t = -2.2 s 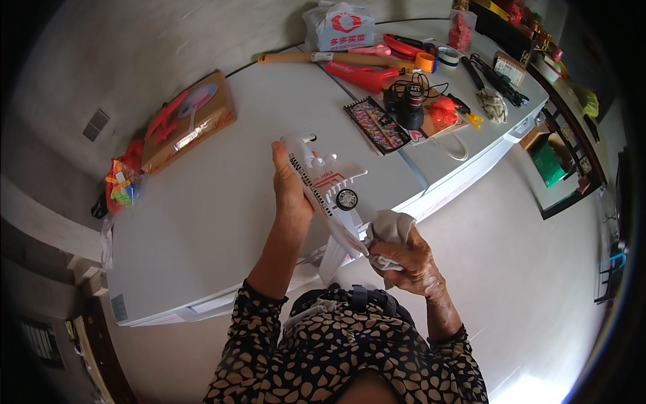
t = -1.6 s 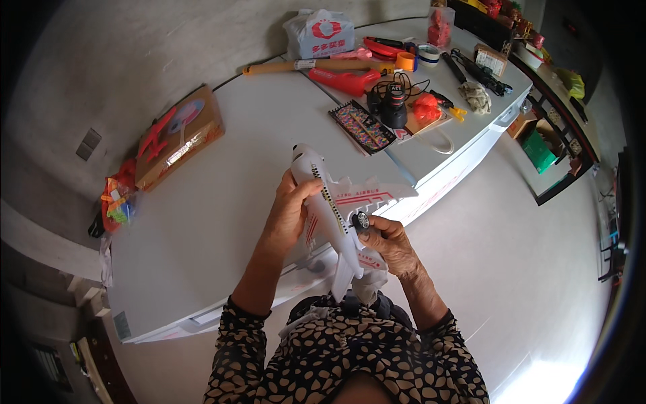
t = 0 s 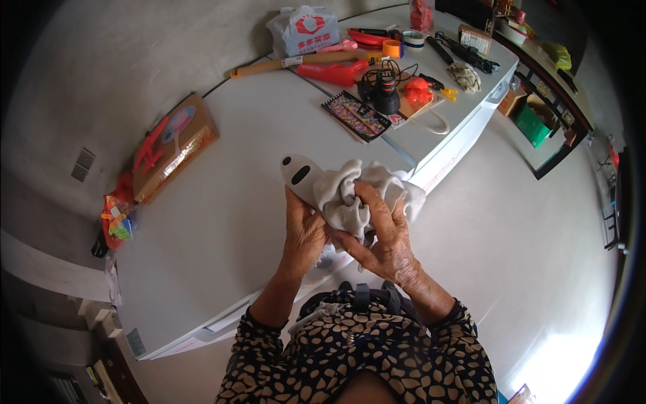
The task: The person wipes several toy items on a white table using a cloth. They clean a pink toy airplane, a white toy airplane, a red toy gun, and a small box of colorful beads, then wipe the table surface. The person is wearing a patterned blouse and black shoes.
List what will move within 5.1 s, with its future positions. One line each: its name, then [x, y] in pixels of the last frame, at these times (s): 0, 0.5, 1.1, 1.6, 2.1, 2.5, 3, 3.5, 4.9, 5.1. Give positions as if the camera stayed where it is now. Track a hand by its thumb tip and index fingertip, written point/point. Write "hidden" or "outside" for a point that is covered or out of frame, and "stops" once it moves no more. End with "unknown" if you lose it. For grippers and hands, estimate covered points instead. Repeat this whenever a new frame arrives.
white toy airplane: [311, 182] [332, 216] [344, 216] [344, 214] [340, 224] [342, 218] [320, 189] [325, 210] [304, 192] [299, 195]
light grey cloth: [358, 197] [401, 180] [350, 167] [360, 176] [343, 181] [359, 180] [357, 198] [342, 185] [361, 197] [369, 198]
left hand: [332, 195]/[314, 166] [340, 209]/[320, 181] [363, 227]/[334, 179] [367, 221]/[339, 182] [352, 215]/[324, 172] [302, 184]/[330, 173] [278, 167]/[315, 162] [284, 180]/[315, 172] [282, 182]/[281, 170] [279, 188]/[275, 177]
right hand: [337, 237]/[354, 186] [390, 208]/[407, 166] [352, 195]/[335, 163] [358, 174]/[361, 147] [339, 218]/[320, 201] [363, 221]/[333, 208] [363, 237]/[343, 226] [342, 213]/[320, 174] [348, 226]/[337, 203] [355, 226]/[349, 195]

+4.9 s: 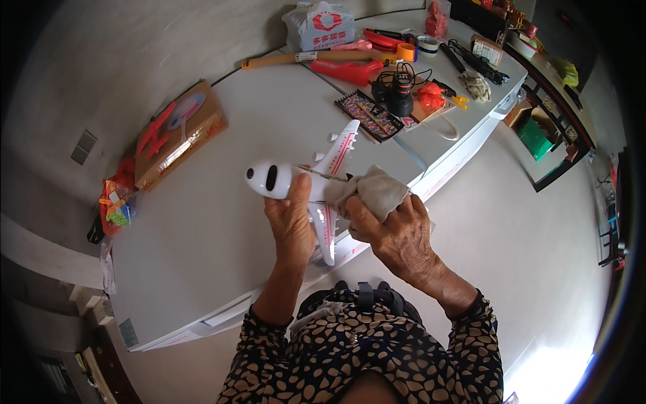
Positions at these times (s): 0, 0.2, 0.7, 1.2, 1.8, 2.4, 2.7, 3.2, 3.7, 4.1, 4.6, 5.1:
white toy airplane: [319, 188] [314, 191] [302, 188] [310, 189] [324, 195] [316, 193] [323, 201] [316, 212] [324, 214] [332, 204] [330, 203] [345, 249]
light grey cloth: [376, 196] [383, 198] [426, 200] [384, 204] [400, 202] [392, 235] [380, 228] [376, 228] [361, 211] [358, 241] [365, 205] [313, 189]
left hand: [299, 176]/[296, 164] [295, 182]/[290, 170] [277, 177]/[277, 169] [282, 172]/[285, 165] [284, 173]/[300, 166] [262, 190]/[275, 177] [277, 209]/[285, 190] [270, 220]/[277, 199] [298, 217]/[295, 194] [308, 204]/[307, 194] [362, 224]/[345, 187] [349, 218]/[335, 184]
right hand: [360, 224]/[352, 200] [366, 225]/[364, 193] [403, 224]/[409, 193] [371, 218]/[363, 201] [405, 226]/[384, 207] [401, 226]/[410, 205] [383, 213]/[397, 191] [380, 215]/[390, 197] [347, 225]/[371, 193] [357, 261]/[353, 239] [354, 213]/[346, 178] [309, 198]/[283, 172]

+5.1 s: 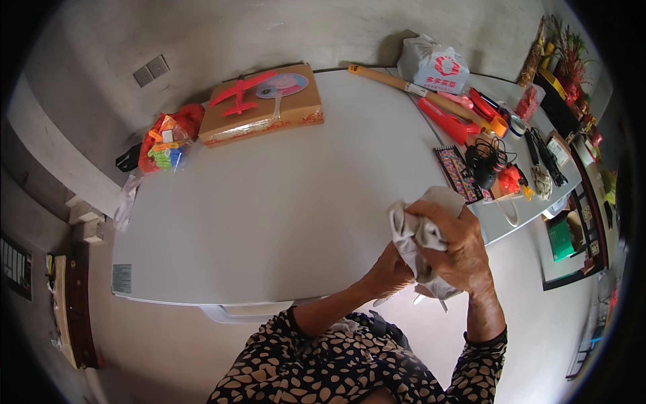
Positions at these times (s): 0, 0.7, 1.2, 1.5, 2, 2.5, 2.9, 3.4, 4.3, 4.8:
white toy airplane: [416, 293] [320, 170] [302, 172] [313, 171] [299, 113] [293, 87] [282, 86] stops
light grey cloth: [424, 234] [422, 244] [396, 240] stops
red toy gun: [449, 123] [449, 123] [449, 123] [449, 123] [449, 123] [449, 123] [449, 123] [449, 123] [446, 121] [388, 125]
left hand: [433, 268]/[429, 232] [295, 155]/[297, 146] [275, 146]/[280, 149] [291, 143]/[294, 147] [287, 95]/[271, 97] [268, 132]/[260, 130] [278, 143]/[272, 139] [285, 141]/[283, 139] [357, 178]/[355, 179] [362, 157]/[362, 150]
right hand: [422, 243]/[416, 212] [427, 232]/[432, 207] [394, 214]/[406, 197] [358, 200]/[353, 197] [323, 137]/[317, 142] [305, 105]/[303, 109] [291, 102]/[290, 106] [294, 101]/[299, 95] [439, 132]/[442, 121] [373, 153]/[381, 121]

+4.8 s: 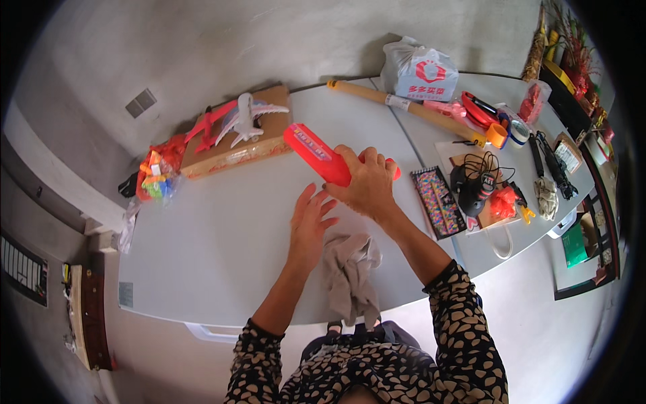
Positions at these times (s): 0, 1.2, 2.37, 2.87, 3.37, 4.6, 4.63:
light grey cloth: [352, 273] [326, 259] [334, 226] [335, 235] [339, 233] [353, 269] [357, 271]
red toy gun: [331, 164] [333, 233] [325, 256] [316, 250] [320, 251] [295, 240] [296, 240]
left hand: [311, 198]/[318, 186] [324, 253]/[349, 241] [324, 234]/[352, 230] [314, 233]/[344, 229] [318, 237]/[347, 232] [301, 236]/[308, 212] [302, 237]/[308, 213]
right hand: [329, 189]/[338, 152] [317, 288]/[317, 265] [343, 231]/[345, 216] [337, 254]/[338, 235] [340, 241]/[338, 221] [355, 286]/[356, 268] [358, 285]/[361, 268]

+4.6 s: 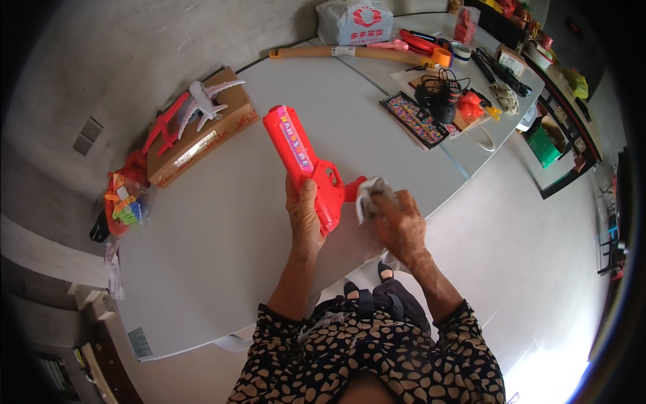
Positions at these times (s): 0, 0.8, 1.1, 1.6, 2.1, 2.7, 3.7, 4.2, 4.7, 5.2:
light grey cloth: [372, 198] [348, 182] [335, 205] [345, 162] [342, 162] [334, 179] [381, 120] [410, 156] [407, 164] [416, 142]
red toy gun: [312, 172] [315, 173] [312, 172] [339, 190] [342, 194] [328, 157] [355, 161] [365, 178] [363, 178] [359, 177]
left hand: [308, 180]/[302, 160] [303, 182]/[308, 163] [293, 184]/[320, 170] [322, 186]/[332, 166] [326, 187]/[342, 173] [312, 185]/[337, 168] [356, 203]/[345, 162] [354, 207]/[359, 175] stops
right hand: [377, 215]/[374, 195] [351, 206]/[353, 183] [340, 231]/[334, 211] [354, 174]/[340, 148] [346, 178]/[337, 159] [342, 201]/[324, 190] [378, 118]/[376, 100] [398, 136]/[387, 127] [408, 142]/[400, 129] [414, 148]/[414, 129]

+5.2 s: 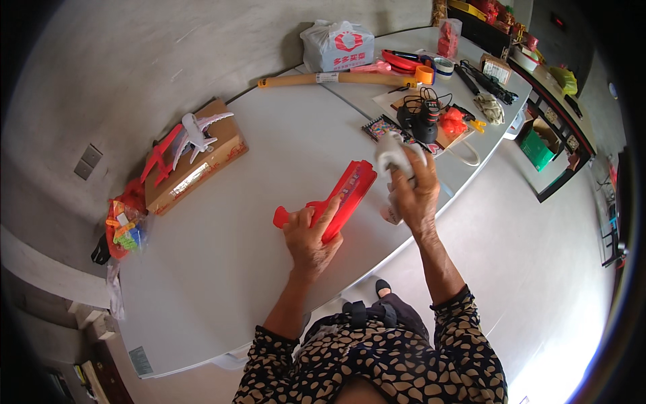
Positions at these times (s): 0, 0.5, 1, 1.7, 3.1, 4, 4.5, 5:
light grey cloth: [393, 167] [354, 209] [381, 206] [371, 205] [358, 211] [365, 197] [374, 199] [368, 221]
red toy gun: [340, 204] [336, 220] [341, 219] [344, 222] [342, 220] [341, 174] [348, 176] [314, 188]
left hand: [334, 231]/[336, 200] [337, 234]/[330, 213] [347, 242]/[329, 207] [356, 259]/[320, 204] [359, 250]/[318, 201] [328, 187]/[343, 184] [332, 190]/[356, 182] [299, 190]/[317, 191]
right hand: [391, 173]/[390, 154] [345, 228]/[343, 215] [362, 194]/[358, 182] [356, 183]/[349, 173] [352, 206]/[349, 196] [375, 204]/[361, 191] [384, 197]/[373, 180] [376, 226]/[367, 202]

